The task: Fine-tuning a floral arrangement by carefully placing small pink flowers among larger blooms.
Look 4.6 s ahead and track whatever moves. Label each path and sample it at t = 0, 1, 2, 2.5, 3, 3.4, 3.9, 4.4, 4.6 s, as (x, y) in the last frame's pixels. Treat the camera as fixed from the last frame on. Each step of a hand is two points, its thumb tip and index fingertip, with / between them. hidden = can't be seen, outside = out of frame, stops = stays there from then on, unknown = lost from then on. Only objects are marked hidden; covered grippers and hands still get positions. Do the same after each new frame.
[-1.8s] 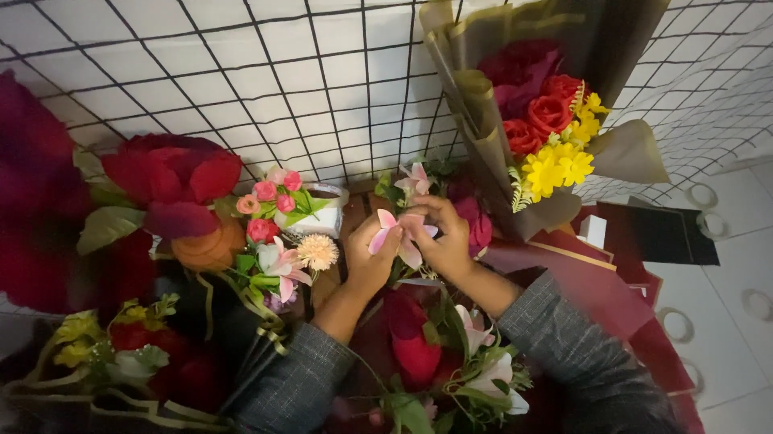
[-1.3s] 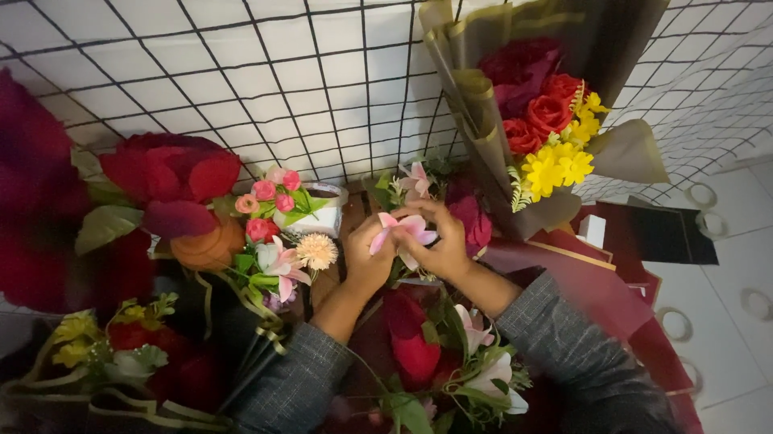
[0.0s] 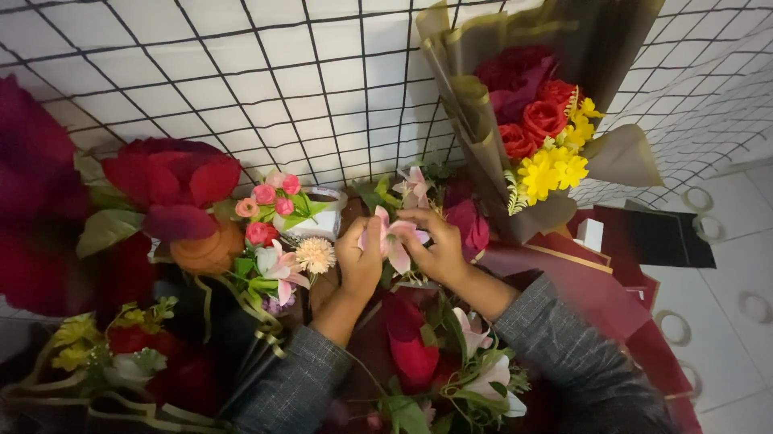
left hand: (375, 220)/(383, 235) (398, 229)/(391, 235) (400, 229)/(388, 242) (392, 224)/(391, 246) (383, 222)/(386, 241) (389, 227)/(388, 240) (393, 228)/(388, 244) (396, 230)/(391, 246) (393, 224)/(394, 244)
right hand: (399, 229)/(401, 210) (409, 219)/(405, 214) (407, 215)/(410, 233) (395, 222)/(407, 232) (387, 236)/(398, 232) (396, 225)/(406, 234) (393, 228)/(403, 232) (404, 217)/(409, 234) (411, 214)/(413, 235)

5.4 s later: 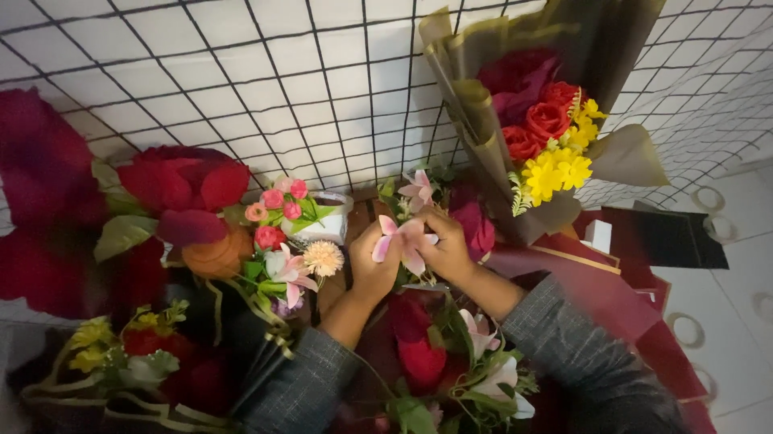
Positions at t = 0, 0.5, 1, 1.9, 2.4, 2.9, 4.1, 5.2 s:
left hand: (395, 225)/(397, 243) (391, 229)/(393, 242) (384, 226)/(392, 239) (392, 232)/(404, 237) (386, 233)/(393, 225) (387, 228)/(393, 228) (393, 237)/(397, 229) (390, 224)/(394, 238)
right hand: (406, 227)/(410, 230) (404, 224)/(410, 234) (411, 223)/(411, 233) (403, 238)/(395, 232) (401, 239)/(394, 240) (405, 232)/(394, 235) (402, 238)/(394, 236) (400, 235)/(396, 228)

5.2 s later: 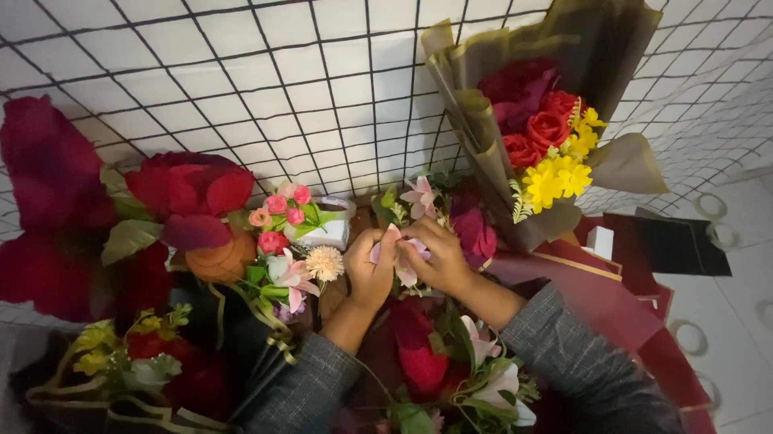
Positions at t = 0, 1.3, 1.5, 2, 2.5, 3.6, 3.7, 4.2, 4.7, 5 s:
left hand: (392, 230)/(396, 244) (391, 239)/(396, 233) (391, 240)/(397, 235) (391, 238)/(399, 235) (390, 238)/(396, 233) (399, 239)/(401, 237) (401, 243)/(404, 238) (379, 233)/(383, 234) (391, 238)/(389, 240) (394, 233)/(389, 233)
right hand: (402, 241)/(397, 234) (408, 240)/(398, 242) (409, 239)/(401, 243) (408, 240)/(401, 237) (408, 238)/(399, 240) (403, 237)/(408, 236) (406, 234)/(409, 239) (406, 235)/(411, 239) (402, 241)/(408, 224) (408, 232)/(421, 208)

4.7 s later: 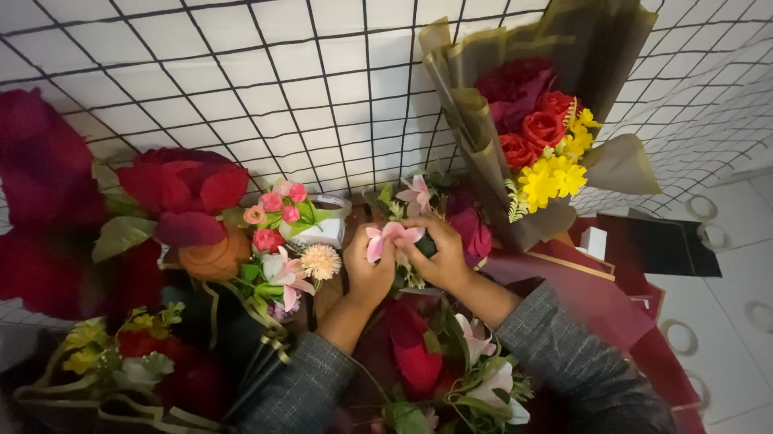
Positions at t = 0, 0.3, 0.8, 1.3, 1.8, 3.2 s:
right hand: (399, 241)/(404, 224) (404, 232)/(418, 208) (404, 231)/(409, 212) (423, 220)/(418, 215) (409, 220)/(407, 222) (406, 220)/(413, 230)

